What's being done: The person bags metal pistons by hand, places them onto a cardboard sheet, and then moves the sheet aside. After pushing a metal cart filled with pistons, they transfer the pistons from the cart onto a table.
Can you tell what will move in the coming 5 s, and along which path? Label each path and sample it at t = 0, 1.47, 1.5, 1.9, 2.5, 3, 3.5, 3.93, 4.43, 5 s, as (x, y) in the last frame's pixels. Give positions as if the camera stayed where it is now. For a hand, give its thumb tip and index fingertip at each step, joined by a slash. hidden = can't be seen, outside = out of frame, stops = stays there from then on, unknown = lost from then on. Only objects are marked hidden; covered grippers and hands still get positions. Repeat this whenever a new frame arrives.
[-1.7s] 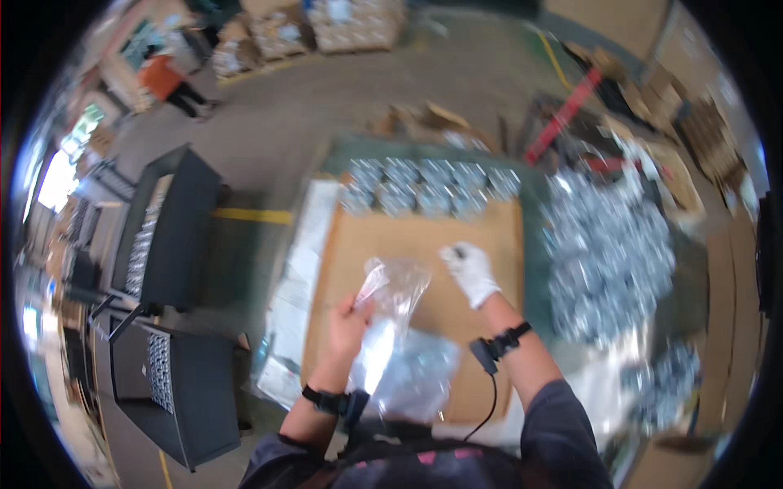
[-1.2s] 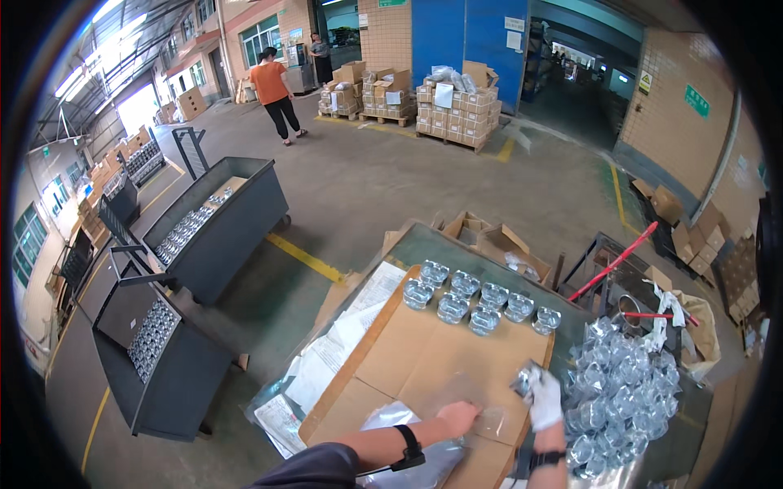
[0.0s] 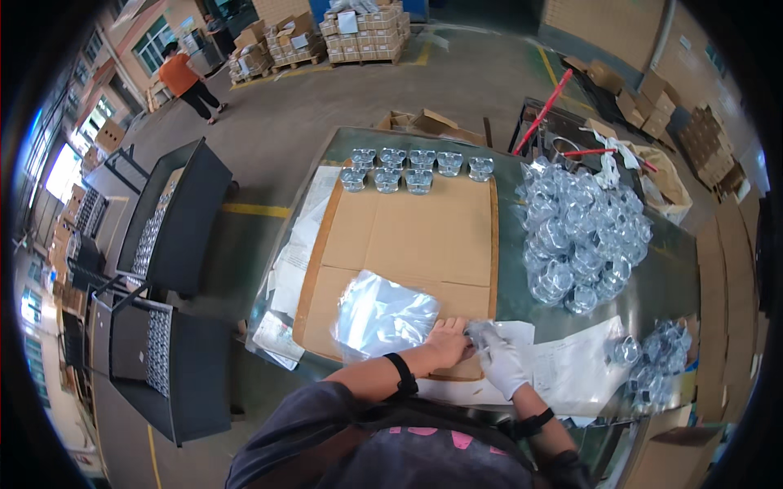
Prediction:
silver metal piston: (418, 181) (418, 181) (418, 181) (418, 181) (437, 199) (466, 283) (491, 312) (479, 346) (470, 340) (583, 298)
clear plastic bag: hidden (394, 281) (393, 277) (373, 229) (382, 238) (444, 263) (491, 309) (480, 344) (469, 339) (583, 298)
left hand: (467, 355)/(466, 343) (403, 299)/(396, 291) (395, 294)/(391, 287) (380, 235)/(381, 236) (410, 238)/(409, 238) (454, 265)/(457, 268) (490, 333)/(501, 322) (470, 341)/(473, 337) (464, 364)/(464, 346) (402, 327)/(392, 321)
right hand: (486, 348)/(487, 330) (394, 285)/(396, 291) (391, 280)/(394, 286) (380, 206)/(382, 230) (444, 198)/(447, 200) (459, 288)/(466, 279) (467, 313)/(466, 304) (480, 358)/(499, 346) (477, 350)/(477, 344) (588, 306)/(588, 299)

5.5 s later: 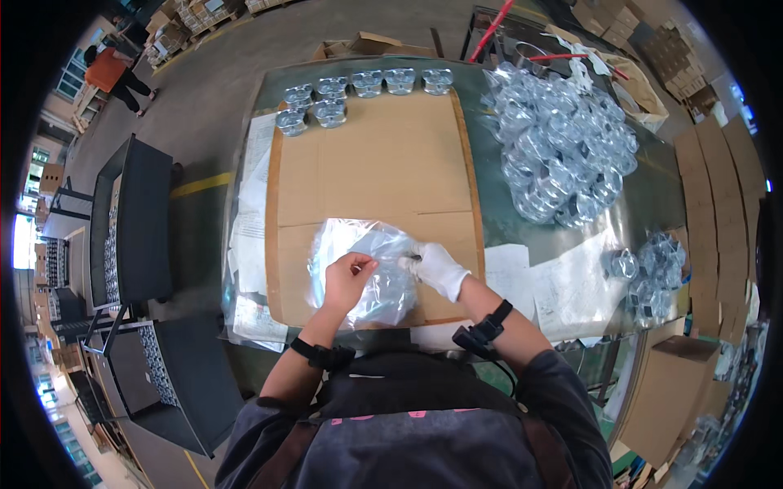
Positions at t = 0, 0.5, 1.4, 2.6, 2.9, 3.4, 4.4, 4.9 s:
silver metal piston: (329, 112) (329, 112) (415, 212) (567, 230) (602, 188) hidden hidden hidden
silver metal piston: (367, 83) (367, 83) (367, 83) (367, 83) (367, 83) (367, 83) (387, 190) (451, 248)
clear plastic bag: (367, 254) (285, 212) (400, 227) (563, 229) (601, 188) hidden hidden hidden
clear plastic bag: hidden hidden hidden hidden hidden (338, 248) (378, 239) (452, 242)
left hand: (372, 264)/(365, 260) (289, 220)/(286, 214) (435, 240)/(437, 232) (398, 274)/(396, 257) (373, 282)/(358, 269) (361, 261)/(349, 253) (391, 226)/(396, 233) (470, 273)/(476, 255)
right hand: (399, 261)/(405, 255) (328, 139)/(333, 135) (416, 256)/(411, 247) (544, 242)/(547, 232) (584, 198)/(588, 190) (365, 258)/(369, 262) (398, 214)/(392, 197) (430, 270)/(435, 258)

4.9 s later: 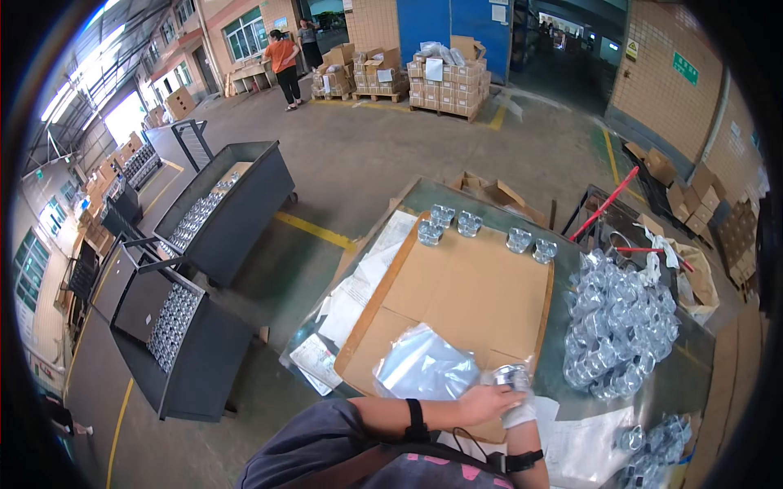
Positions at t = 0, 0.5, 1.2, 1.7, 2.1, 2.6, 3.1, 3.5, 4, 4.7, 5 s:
silver metal piston: (511, 380) (510, 413) (572, 422) (645, 370) hidden hidden hidden hidden hidden hidden hidden
silver metal piston: (429, 232) (429, 232) (429, 232) (429, 232) (429, 232) (433, 237) (492, 299) (489, 376) (505, 395) (508, 404) (516, 407)
clear plastic bag: (511, 378) (509, 411) (556, 417) (643, 368) hidden hidden hidden hidden hidden hidden hidden
clear plastic bag: hidden hidden hidden hidden (429, 343) (367, 294) (449, 328) (484, 355) (513, 396) (504, 402) (509, 405)
left hand: (514, 405)/(524, 394) (497, 424)/(497, 415) (464, 398)/(470, 387) (429, 389)/(423, 376) (436, 364)/(429, 357) (378, 306)/(379, 301) (461, 343)/(462, 338) (495, 382)/(502, 374) (528, 416)/(532, 412) (510, 421)/(517, 413) (499, 381)/(501, 385)
right hand: (486, 392)/(492, 387) (512, 424)/(516, 412) (555, 420)/(559, 406) (637, 364)/(632, 360) (450, 367)/(452, 371) (427, 248)/(433, 245) (492, 320)/(489, 309) (480, 399)/(485, 392) (520, 388)/(516, 383) (490, 385)/(489, 391) (504, 421)/(514, 403)

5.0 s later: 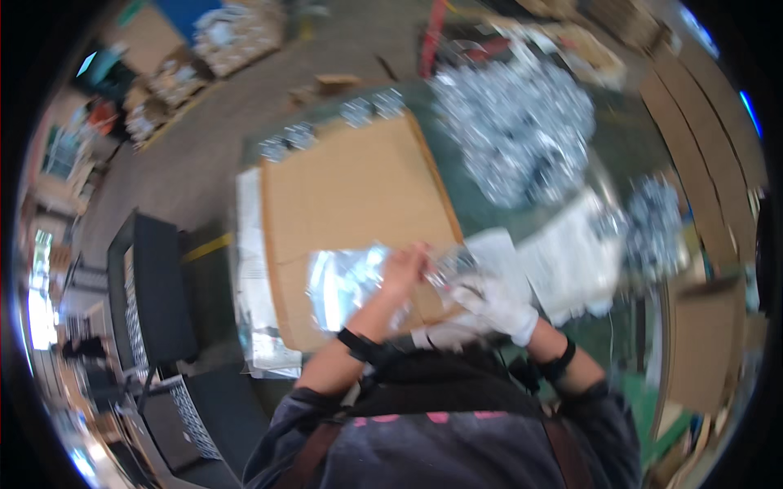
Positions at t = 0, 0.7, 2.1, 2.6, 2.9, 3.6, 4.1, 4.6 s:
silver metal piston: (388, 104) (388, 104) (388, 104) (397, 105) (391, 145) (436, 240) (448, 253) (536, 116)
clear plastic bag: hidden hidden (346, 254) (346, 210) (366, 220) (437, 244) (446, 255) (533, 119)
left hand: (425, 253)/(431, 255) (442, 285)/(437, 278) (373, 273)/(360, 264) (341, 216)/(340, 210) (388, 212)/(390, 215) (403, 228)/(414, 226) (447, 279)/(436, 269) (372, 270)/(364, 262)
right hand: (458, 288)/(457, 265) (456, 285)/(455, 276) (361, 261)/(363, 263) (405, 108)/(409, 109) (400, 153)/(396, 153) (438, 260)/(440, 225) (453, 273)/(444, 261) (523, 137)/(524, 121)

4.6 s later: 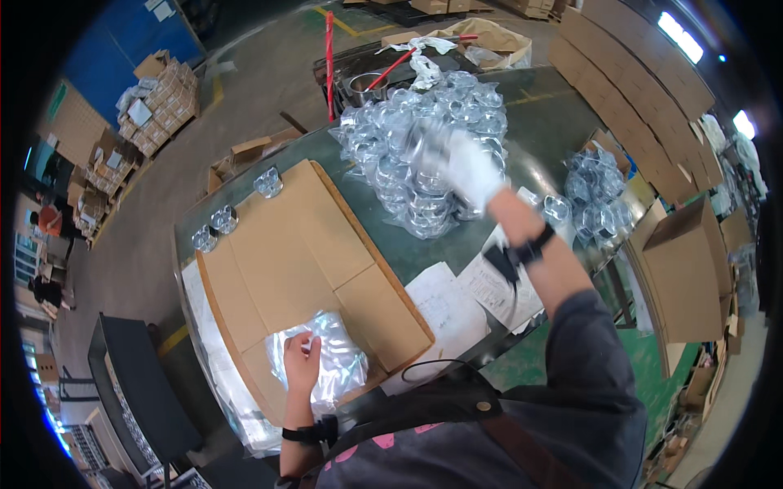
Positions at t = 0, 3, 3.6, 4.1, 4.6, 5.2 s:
silver metal piston: (268, 183) (384, 328) (476, 234) stops
silver metal piston: (224, 220) (224, 220) (224, 220) (224, 220) (233, 206) (306, 297)
clear plastic bag: hidden (384, 327) (476, 234) stops
clear plastic bag: hidden hidden hidden (287, 333) (214, 310) (282, 298)
left hand: (321, 339)/(312, 333) (380, 349)/(375, 340) (328, 350)/(317, 352) (312, 350)/(300, 348) (242, 324)/(238, 316) (293, 292)/(301, 293)
right hand: (423, 169)/(423, 149) (397, 346)/(388, 328) (490, 229)/(502, 229) (314, 336)/(321, 335) (231, 210)/(225, 207) (316, 309)/(309, 289)

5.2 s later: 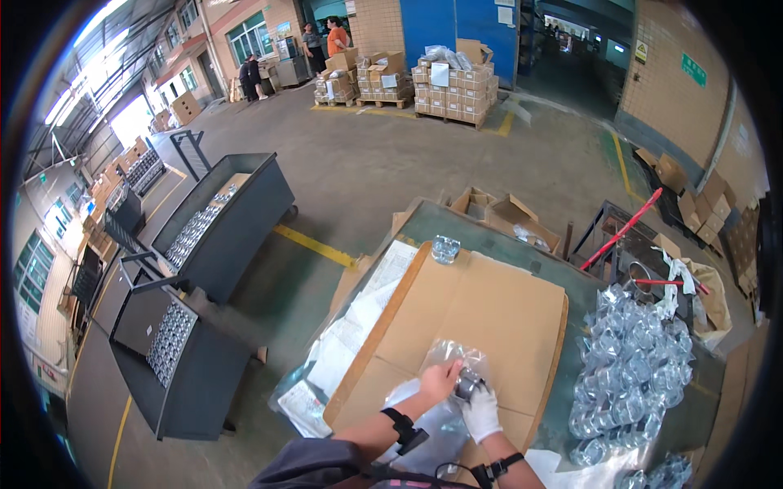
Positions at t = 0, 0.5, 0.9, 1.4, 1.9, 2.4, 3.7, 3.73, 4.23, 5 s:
silver metal piston: (469, 384) (518, 459) (514, 462) (525, 469) (601, 457) stops
silver metal piston: (445, 249) (445, 249) (445, 249) (445, 249) (445, 249) (445, 249) (503, 398) (508, 409) (519, 483) (505, 463)
clear plastic bag: (455, 367) (519, 454) (513, 463) (526, 470) (601, 457) stops
clear plastic bag: hidden hidden hidden hidden hidden (412, 361) (496, 397) (505, 407) (518, 481) (503, 459)
left hand: (460, 366)/(461, 372) (532, 424)/(533, 425) (499, 472)/(499, 464) (493, 470)/(499, 455) (438, 438)/(431, 434) (412, 373)/(414, 371) (494, 427)/(502, 423) (501, 442)/(511, 438) (515, 477)/(517, 474) (397, 413)/(374, 383)
right hand: (460, 396)/(472, 378) (518, 464)/(527, 444) (518, 475)/(521, 459) (520, 469)/(522, 464) (547, 447)/(557, 439) (438, 365)/(436, 367) (500, 393)/(496, 396) (514, 393)/(510, 398) (512, 479)/(514, 471) (507, 472)/(511, 467)

